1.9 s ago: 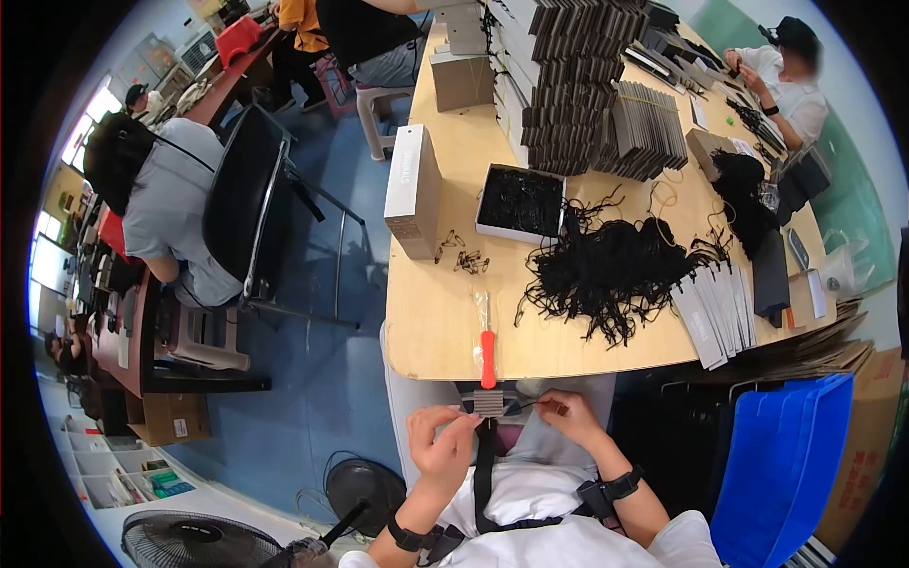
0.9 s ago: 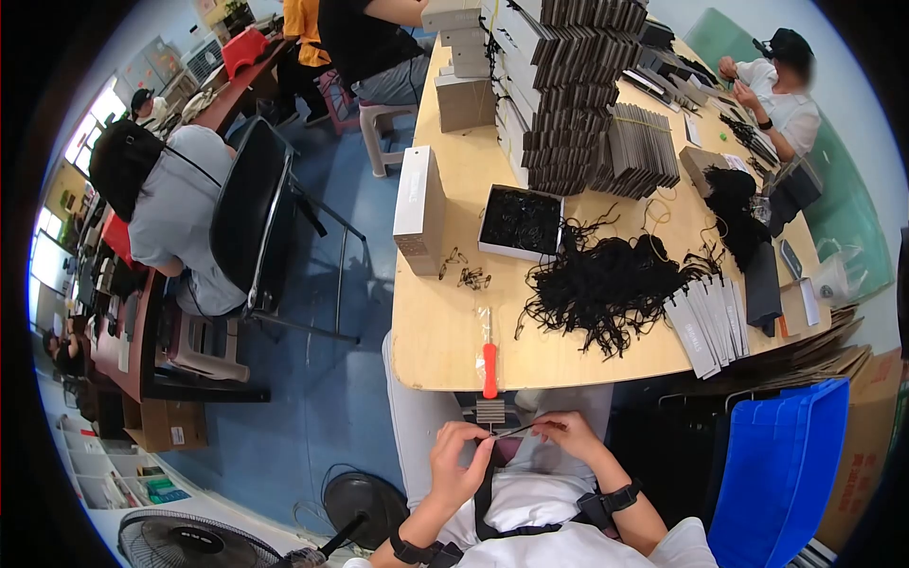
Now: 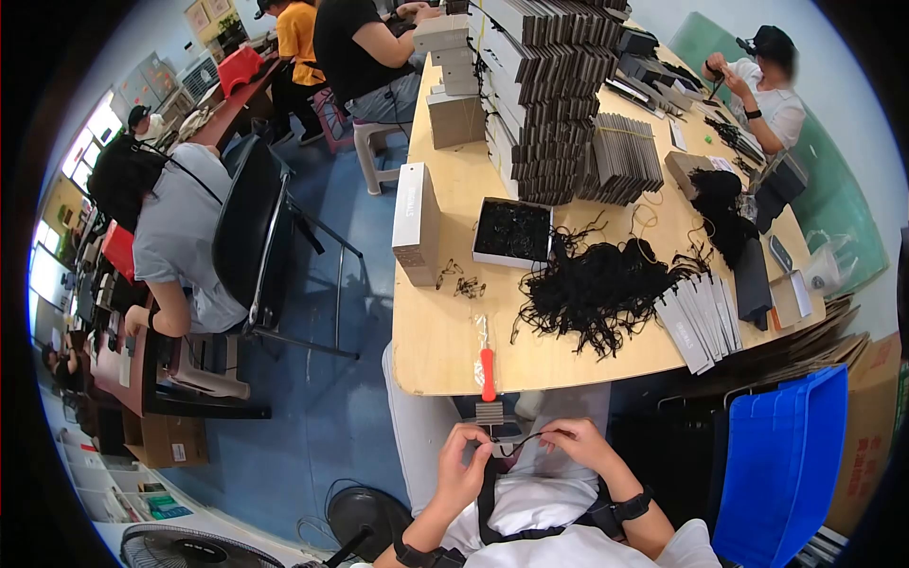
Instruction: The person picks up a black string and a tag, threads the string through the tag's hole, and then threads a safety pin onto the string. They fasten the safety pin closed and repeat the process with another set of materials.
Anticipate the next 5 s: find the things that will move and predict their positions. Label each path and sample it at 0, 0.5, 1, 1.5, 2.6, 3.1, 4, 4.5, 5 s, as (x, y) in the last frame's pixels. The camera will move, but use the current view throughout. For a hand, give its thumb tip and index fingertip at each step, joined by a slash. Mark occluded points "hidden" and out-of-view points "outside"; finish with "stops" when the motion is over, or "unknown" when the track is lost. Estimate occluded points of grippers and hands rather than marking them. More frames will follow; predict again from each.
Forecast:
long gray paper tag: (491, 437) (491, 437) (492, 438) (504, 465) (517, 467) (646, 365) (677, 314) (669, 315) (665, 352)
black string loop: (520, 443) (498, 444) (502, 453) (513, 466) (435, 412) (590, 324) hidden hidden hidden
left hand: (491, 444)/(484, 442) (488, 447)/(481, 447) (495, 458)/(491, 458) (506, 473)/(499, 463) (389, 372)/(386, 365) (544, 308)/(543, 294) (452, 347)/(453, 337) stops
right hand: (546, 436)/(540, 435) (516, 448)/(510, 442) (505, 453)/(512, 444) (510, 466)/(512, 456) (547, 492)/(533, 489) (666, 393)/(677, 369) (670, 330)/(669, 318) (657, 327)/(662, 324) (609, 367)/(618, 361)

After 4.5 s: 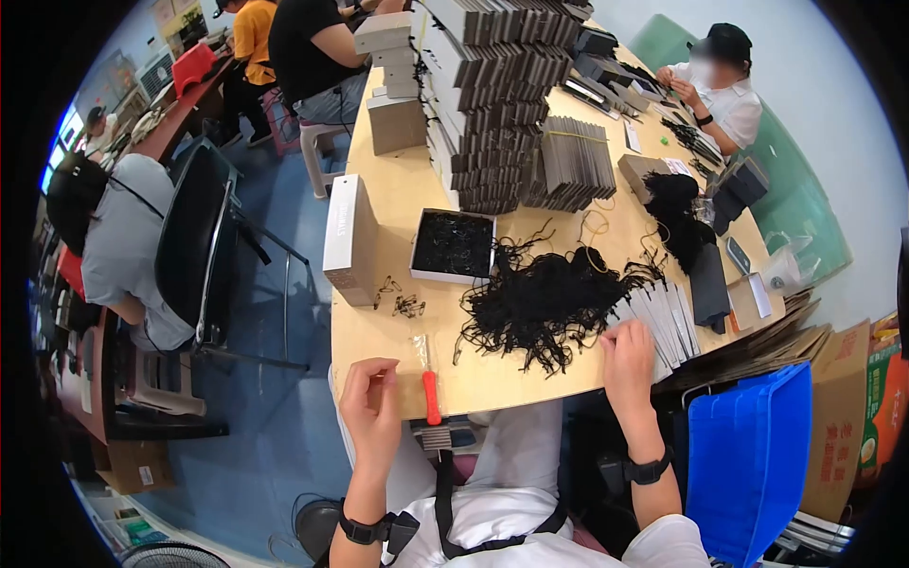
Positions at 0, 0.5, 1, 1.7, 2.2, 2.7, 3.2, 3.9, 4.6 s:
long gray paper tag: (621, 327) (618, 365) stops
black string loop: hidden (553, 373) (497, 402) (473, 397) (456, 382) (453, 385) (456, 400) (456, 413) (457, 415)
small black safety pin: hidden hidden hidden (415, 343) (445, 383) (443, 387) (449, 401) (454, 414) (450, 416)
left hand: (389, 374)/(390, 367) (389, 374)/(391, 367) (396, 348)/(393, 328) (406, 350)/(401, 345) (441, 390)/(433, 381) (442, 394)/(432, 385) (446, 404)/(434, 391) (444, 411)/(450, 412) (440, 418)/(437, 416)
right hand: (609, 340)/(613, 337) (558, 385)/(567, 380) (423, 473)/(430, 462) (470, 380)/(470, 376) (464, 383)/(469, 375) (461, 386)/(468, 379) (462, 394)/(463, 390) (461, 408)/(462, 404) (461, 413)/(462, 404)

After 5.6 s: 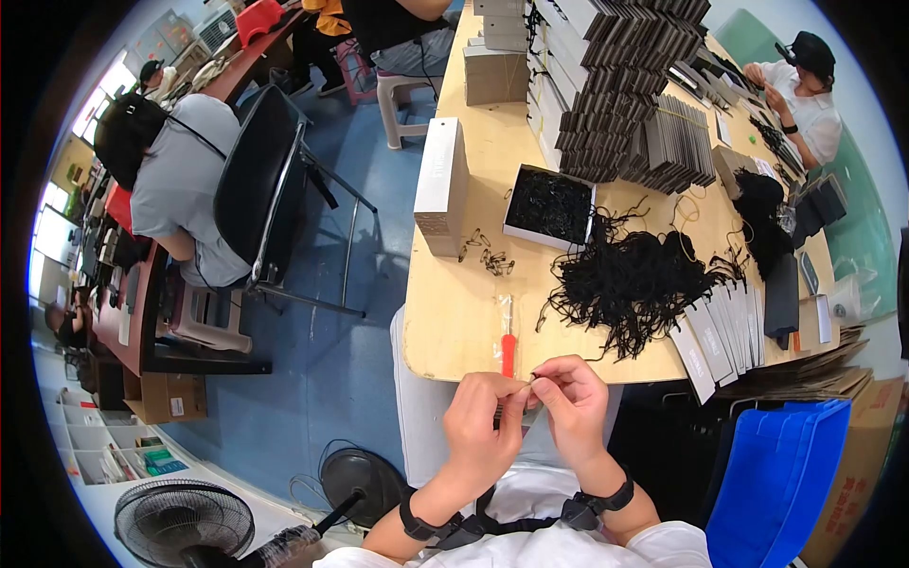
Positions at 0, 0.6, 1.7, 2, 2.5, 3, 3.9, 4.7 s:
black string loop: (533, 381) (530, 390) (560, 403) (542, 413) (549, 447) (548, 450) (550, 460) (553, 414)
small black safety pin: (525, 386) (524, 390) (552, 432) (548, 423) hidden hidden hidden hidden
left hand: (523, 386)/(518, 387) (520, 398)/(520, 394) (539, 421)/(540, 418) (538, 418)/(538, 414) (542, 449)/(550, 444) (544, 451)/(545, 441) (547, 453)/(549, 455) (545, 420)/(546, 408)
right hand: (537, 382)/(542, 367) (539, 393)/(543, 382) (569, 387)/(571, 398) (554, 439)/(554, 436) (554, 438)/(555, 429) (554, 462)/(561, 447) (555, 450)/(556, 445) (568, 409)/(570, 406)

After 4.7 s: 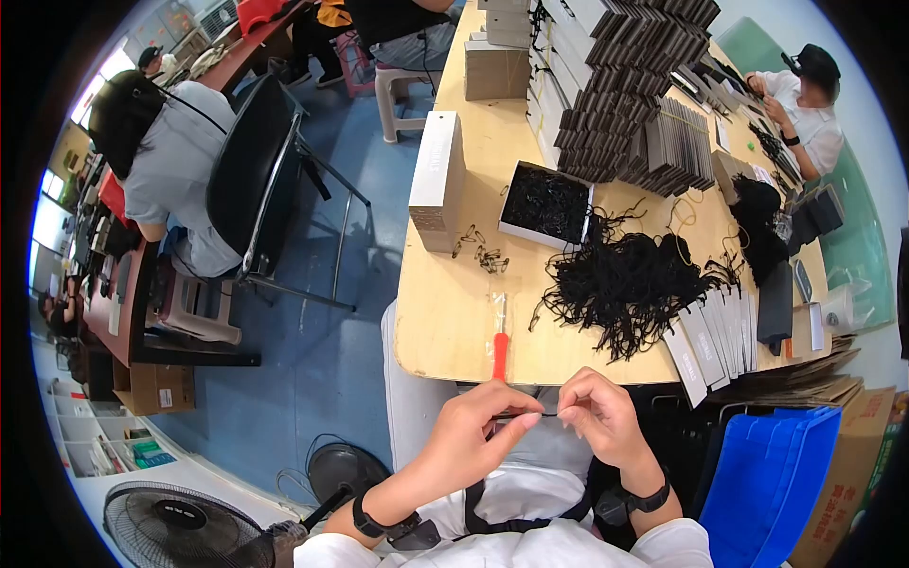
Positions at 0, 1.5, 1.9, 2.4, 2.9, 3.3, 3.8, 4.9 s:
black string loop: (545, 415) (532, 379) (527, 390) (516, 399) (518, 399) (519, 402) (513, 395) (518, 387)
left hand: (538, 421)/(539, 409) (547, 390)/(545, 381) (532, 396)/(532, 390) (513, 406)/(518, 401) (511, 406)/(520, 401) (513, 407)/(519, 404) (516, 406)/(516, 395) (516, 388)/(522, 381)
right hand: (560, 410)/(563, 407) (553, 376)/(556, 371) (539, 389)/(542, 383) (532, 402)/(534, 392) (534, 407)/(543, 391) (534, 408)/(543, 393) (533, 405)/(535, 390) (536, 387)/(534, 373)

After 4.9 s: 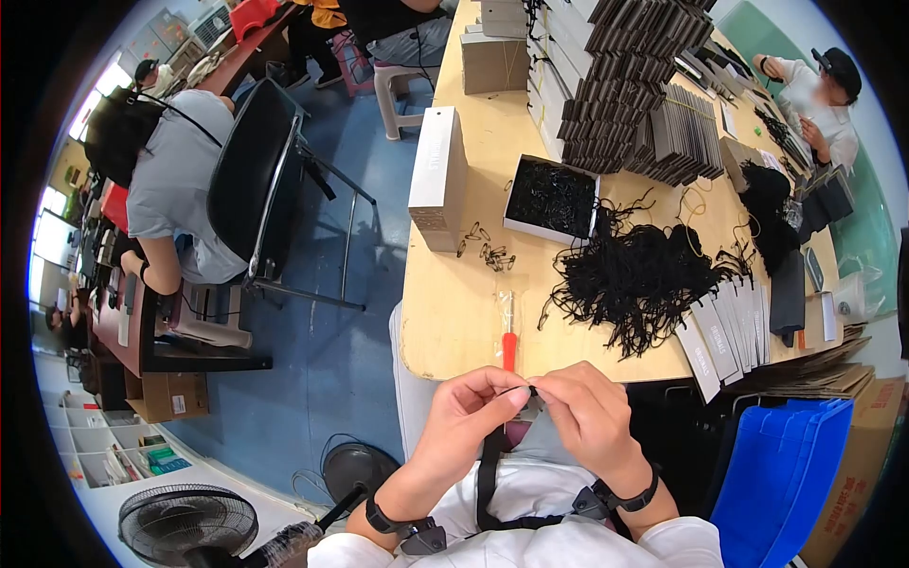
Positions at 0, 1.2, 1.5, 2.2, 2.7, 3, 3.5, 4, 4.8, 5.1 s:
black string loop: (525, 390) (539, 413) (544, 418) (552, 428) (559, 457) (562, 462) (552, 452) (521, 460) (513, 470) (542, 481)
left hand: (524, 392)/(530, 385) (540, 414)/(542, 410) (536, 422)/(539, 413) (544, 428)/(546, 416) (541, 455)/(542, 439) (548, 463)/(549, 457) (531, 452)/(536, 444) (475, 458)/(483, 444) (442, 452)/(452, 433) (531, 489)/(536, 468)
right hand: (544, 390)/(542, 377) (565, 413)/(556, 401) (562, 424)/(559, 404) (552, 437)/(550, 413) (577, 456)/(584, 450) (575, 466)/(574, 455) (567, 458)/(568, 445) (573, 455)/(577, 447) (574, 474)/(574, 467) (570, 489)/(569, 480)

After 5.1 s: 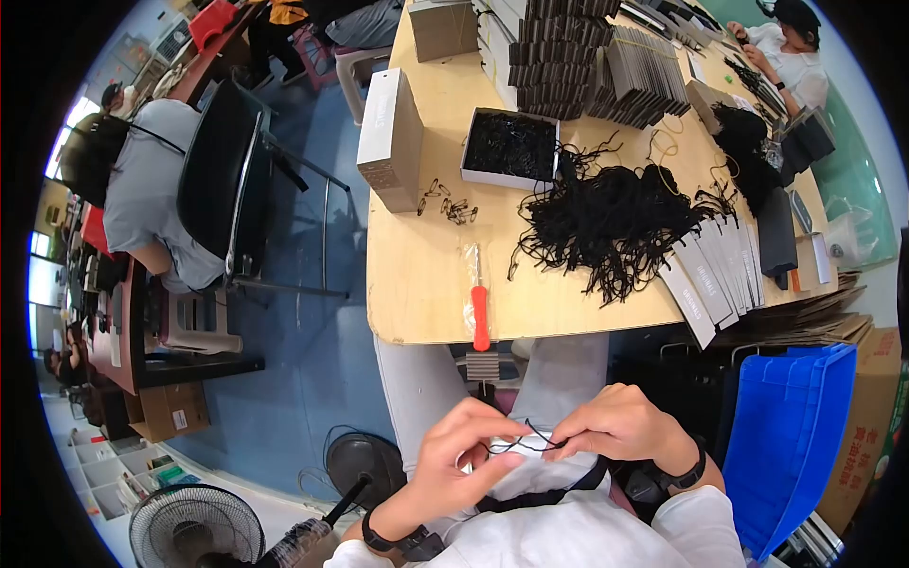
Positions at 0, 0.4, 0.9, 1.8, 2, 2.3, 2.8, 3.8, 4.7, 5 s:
black string loop: (525, 442) (545, 428) (542, 410) (537, 391) (538, 387) (540, 383) (537, 378) (545, 385) (553, 391) (556, 392)
left hand: (515, 452)/(517, 428) (542, 441)/(541, 432) (535, 418)/(541, 415) (533, 400)/(535, 400) (534, 395)/(537, 397) (539, 390)/(541, 394) (533, 387)/(533, 386) (538, 384)/(536, 395) (542, 398)/(541, 406) (545, 403)/(545, 412)
right hand: (559, 449)/(556, 439) (558, 460)/(562, 441) (557, 428)/(554, 415) (558, 402)/(560, 389) (557, 396)/(557, 386) (560, 390)/(559, 382) (557, 387)/(562, 378) (571, 394)/(564, 375) (571, 388)/(573, 384) (574, 385)/(577, 386)

